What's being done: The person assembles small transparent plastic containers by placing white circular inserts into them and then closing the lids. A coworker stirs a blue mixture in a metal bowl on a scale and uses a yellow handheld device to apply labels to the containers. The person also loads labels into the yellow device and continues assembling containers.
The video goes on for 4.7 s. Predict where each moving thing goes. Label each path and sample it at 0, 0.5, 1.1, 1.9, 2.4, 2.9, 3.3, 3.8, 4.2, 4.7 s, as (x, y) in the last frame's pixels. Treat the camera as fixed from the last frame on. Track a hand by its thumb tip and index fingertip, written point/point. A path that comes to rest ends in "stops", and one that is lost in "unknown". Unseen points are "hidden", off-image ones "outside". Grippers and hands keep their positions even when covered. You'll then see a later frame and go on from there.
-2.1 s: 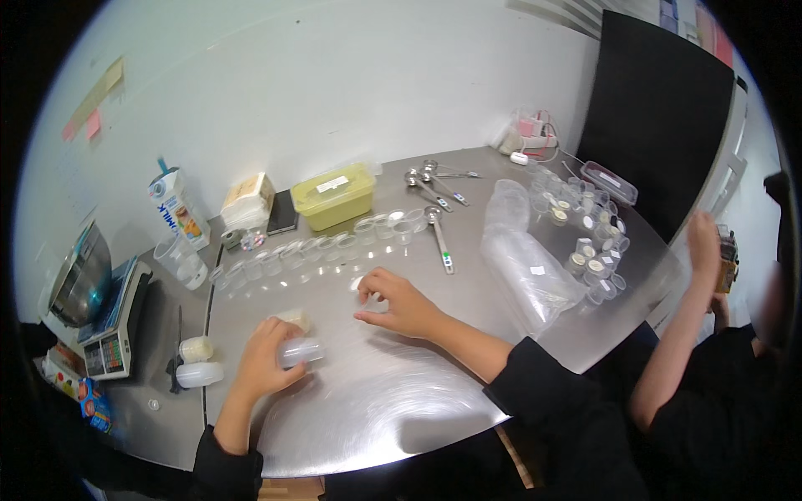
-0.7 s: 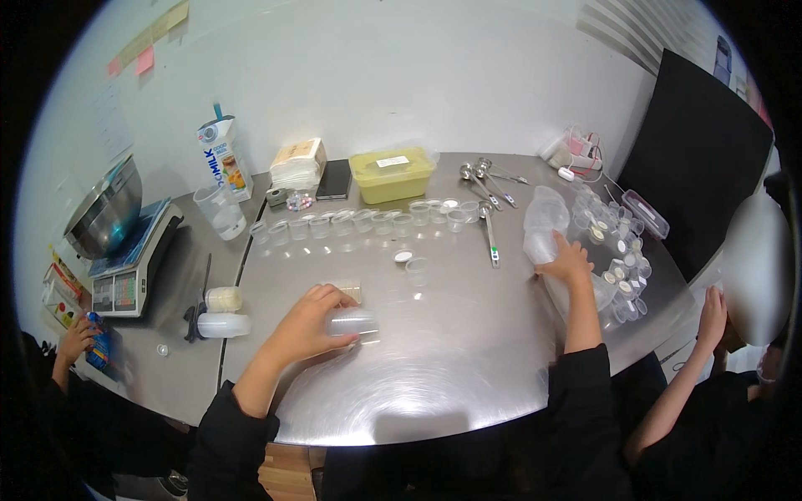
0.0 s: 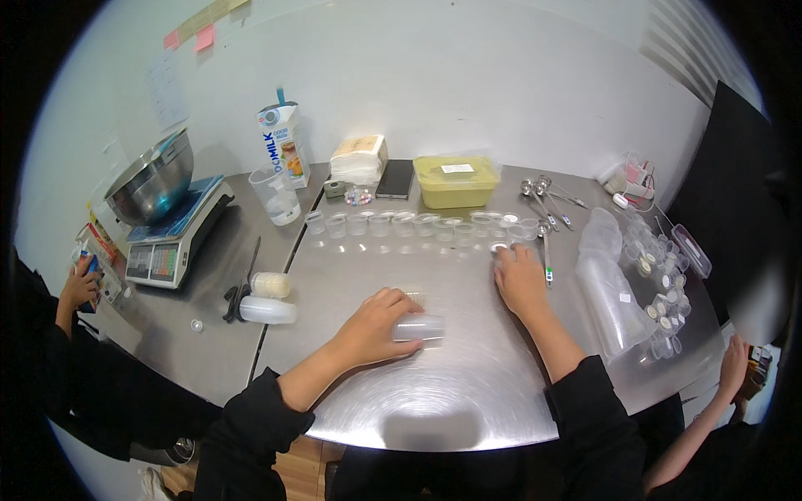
stack of clear plastic cups: (417, 328) (418, 319) (444, 314) (447, 315) (444, 315) (425, 308) (425, 309) (427, 308) (432, 307) (439, 317)
small clear lidded cup: (504, 258) (513, 262) (525, 267) (539, 270) stops
small clear lidded cup: hidden hidden hidden hidden hidden (486, 305) (524, 267) (526, 273) (517, 270) (517, 270)
left hand: (418, 344)/(417, 314) (421, 334)/(418, 305) (446, 327)/(443, 298) (445, 330)/(443, 301) (442, 330)/(441, 303) (427, 320)/(420, 297) (426, 321)/(421, 295) (429, 322)/(425, 294) (432, 323)/(429, 294) (438, 331)/(435, 302)
right hand: (497, 273)/(500, 250) (500, 275)/(508, 240) (525, 281)/(527, 276) (469, 332)/(461, 292) (453, 332)/(453, 303) (472, 317)/(474, 292) (512, 273)/(522, 263) (520, 280)/(525, 270) (475, 315)/(471, 284) (450, 332)/(444, 304)

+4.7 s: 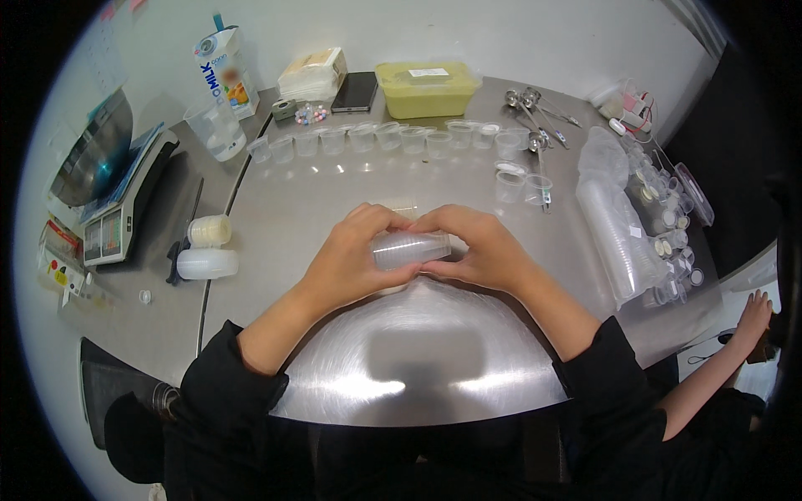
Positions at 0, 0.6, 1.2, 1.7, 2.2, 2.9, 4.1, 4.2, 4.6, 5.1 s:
stack of clear plastic cups: (411, 249) (397, 238) (401, 243) (391, 239) (392, 237) (397, 240) (385, 237) (385, 238) (388, 234) (380, 236)
small clear lidded cup: hidden (495, 179) (498, 198) stops
small clear lidded cup: hidden hidden hidden (439, 235) (460, 187) stops
left hand: (411, 268)/(405, 230) (401, 255)/(396, 220) (407, 260)/(397, 215) (396, 255)/(387, 216) (397, 252)/(387, 216) (406, 260)/(392, 218) (391, 254)/(381, 218) (390, 258)/(384, 219) (388, 254)/(382, 213) (388, 255)/(375, 211)
right hand: (426, 269)/(417, 232) (467, 194)/(483, 191) (418, 266)/(404, 228) (431, 249)/(426, 218) (450, 198)/(465, 186) (409, 262)/(403, 220) (424, 203)/(447, 197) (428, 203)/(451, 199) (436, 199)/(449, 174) (399, 253)/(386, 219)

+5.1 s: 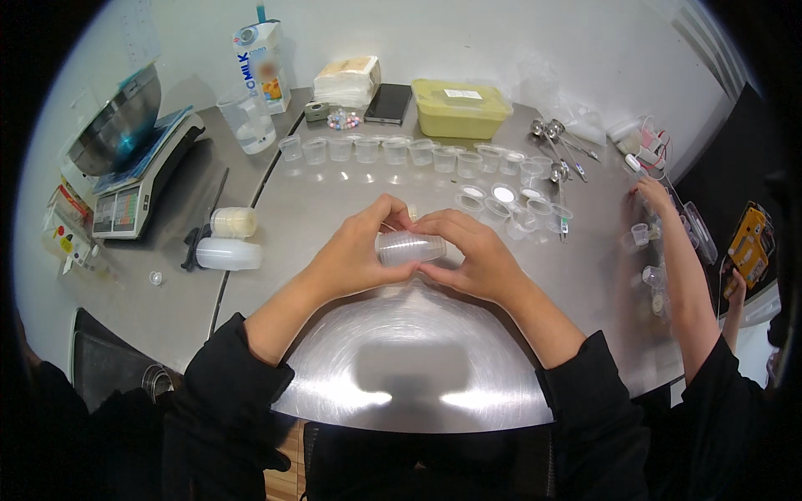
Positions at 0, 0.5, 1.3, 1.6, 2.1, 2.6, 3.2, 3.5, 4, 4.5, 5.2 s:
stack of clear plastic cups: (409, 248) (414, 255) (396, 243) (396, 244) (387, 256) (379, 258) (373, 252) (366, 241) (340, 238) (344, 242) (334, 250)
small clear lidded cup: hidden hidden hidden hidden hidden (424, 259) (410, 200) stops
small clear lidded cup: hidden hidden hidden hidden hidden hidden hidden hidden (421, 192) (382, 206) hidden
left hand: (414, 267)/(405, 223) (415, 276)/(411, 233) (398, 263)/(394, 223) (397, 265)/(395, 222) (392, 275)/(387, 222) (386, 279)/(381, 226) (374, 275)/(377, 228) (374, 259)/(362, 212) (348, 257)/(334, 211) (351, 264)/(339, 215) (340, 272)/(331, 220)
right hand: (424, 267)/(416, 232) (430, 272)/(428, 242) (433, 214)/(450, 201) (422, 210)/(438, 197) (403, 279)/(391, 240) (409, 271)/(407, 235) (401, 215)/(418, 201) (385, 265)/(368, 227) (389, 207)/(406, 186) (364, 226)/(363, 199) (384, 232)/(392, 207)

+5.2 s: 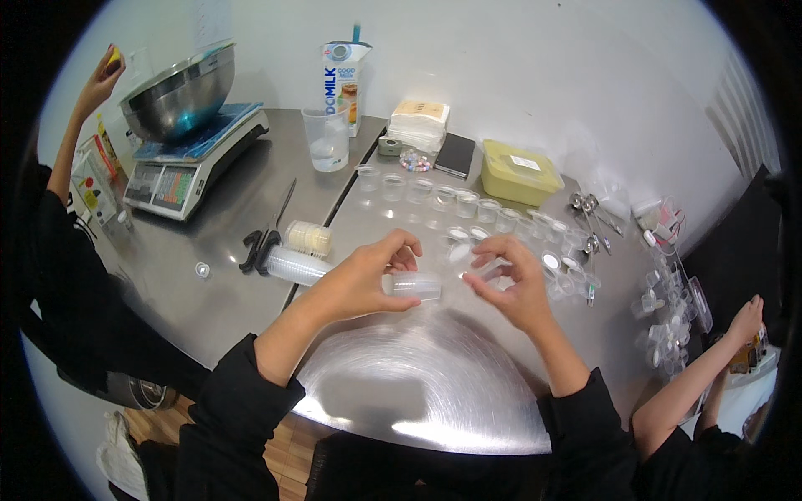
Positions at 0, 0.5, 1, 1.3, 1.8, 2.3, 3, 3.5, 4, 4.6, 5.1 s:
stack of clear plastic cups: (415, 287) (415, 302) (408, 295) (407, 295) (404, 309) (405, 304) (404, 304) (403, 305) (403, 306) (404, 305) (408, 311)
small clear lidded cup: (484, 267) (441, 236) stops
left hand: (416, 307)/(416, 259) (413, 321)/(424, 282) (403, 316)/(414, 275) (401, 315)/(398, 261) (396, 328)/(399, 278) stops
right hand: (463, 279)/(473, 259) (416, 242)/(430, 245) (425, 246)/(438, 223) (405, 325)/(407, 282) (580, 329)/(596, 299) (522, 335)/(540, 301) (519, 326)/(527, 316) (565, 334)/(567, 314) (520, 330)/(526, 311) (469, 310)/(480, 296) (413, 329)/(410, 287)

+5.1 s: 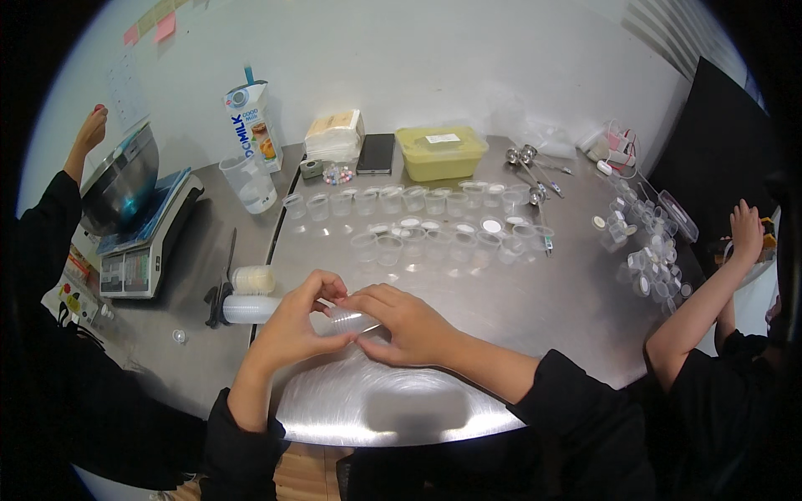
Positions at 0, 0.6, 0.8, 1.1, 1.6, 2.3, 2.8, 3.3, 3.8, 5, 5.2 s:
stack of clear plastic cups: (353, 321) (342, 320) (345, 331) (335, 332) (331, 326) (332, 336) (336, 334) (337, 333) (337, 333) (336, 319) (338, 319)
small clear lidded cup: hidden (411, 270) (377, 252) (342, 231) (358, 237) (348, 241) (340, 243) stops
left hand: (350, 340)/(341, 291) (342, 341)/(338, 299) (342, 348)/(343, 309) (331, 349)/(330, 313) (321, 336)/(320, 301) (322, 325)/(318, 298) (335, 328)/(332, 305) (341, 332)/(337, 308) (346, 332)/(342, 308) (336, 343)/(333, 293) (337, 347)/(336, 297)
right hand: (363, 336)/(347, 298) (390, 298)/(399, 277) (361, 270)/(375, 262) (318, 259)/(327, 245) (329, 270)/(342, 247) (435, 279)/(442, 263) (529, 291)/(533, 278) (479, 300)/(479, 285) (426, 290)/(422, 272) (341, 343)/(336, 301) (343, 342)/(332, 304)

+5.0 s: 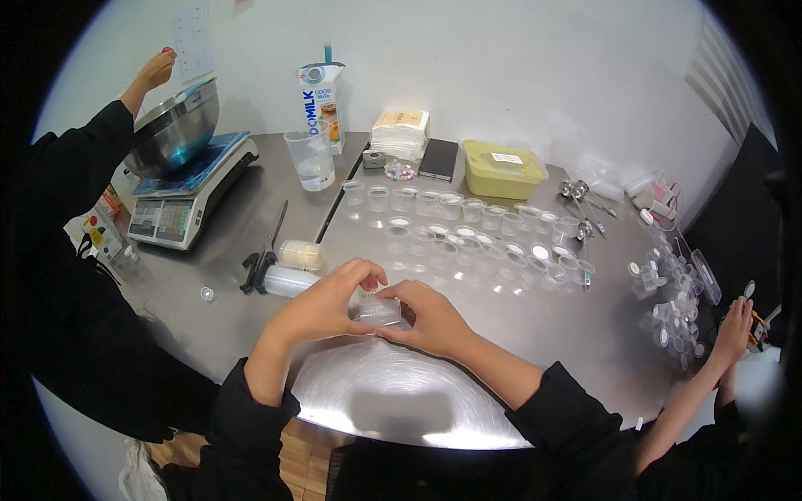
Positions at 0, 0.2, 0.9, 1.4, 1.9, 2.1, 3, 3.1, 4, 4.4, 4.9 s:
stack of clear plastic cups: (378, 311) (381, 311) (367, 315) (368, 312) (377, 305) (380, 311) (280, 237) (285, 240) (522, 364) (551, 347) (551, 354)
small clear lidded cup: hidden hidden (430, 243) (382, 236) (372, 241) stops
small clear lidded cup: hidden hidden hidden hidden hidden hidden (347, 219) (355, 221) (350, 238) stops
small clear lidded cup: hidden hidden hidden hidden hidden hidden hidden hidden hidden (602, 332) (587, 322)
left hand: (374, 334)/(382, 285) (374, 338)/(384, 289) (365, 333)/(372, 289) (361, 333)/(368, 298) (372, 328)/(362, 276) (376, 336)/(367, 282) (285, 258)/(259, 232) (290, 260)/(264, 232) (502, 382)/(512, 344) (545, 362)/(556, 329) (541, 374)/(550, 338)
right hand: (378, 335)/(382, 293) (381, 334)/(377, 295) (401, 258)/(415, 244) (367, 255)/(374, 244) (380, 325)/(368, 290) (387, 330)/(379, 294) (329, 233)/(337, 227) (335, 237)/(342, 231) (512, 385)/(522, 346) (586, 334)/(595, 330) (577, 337)/(584, 331)

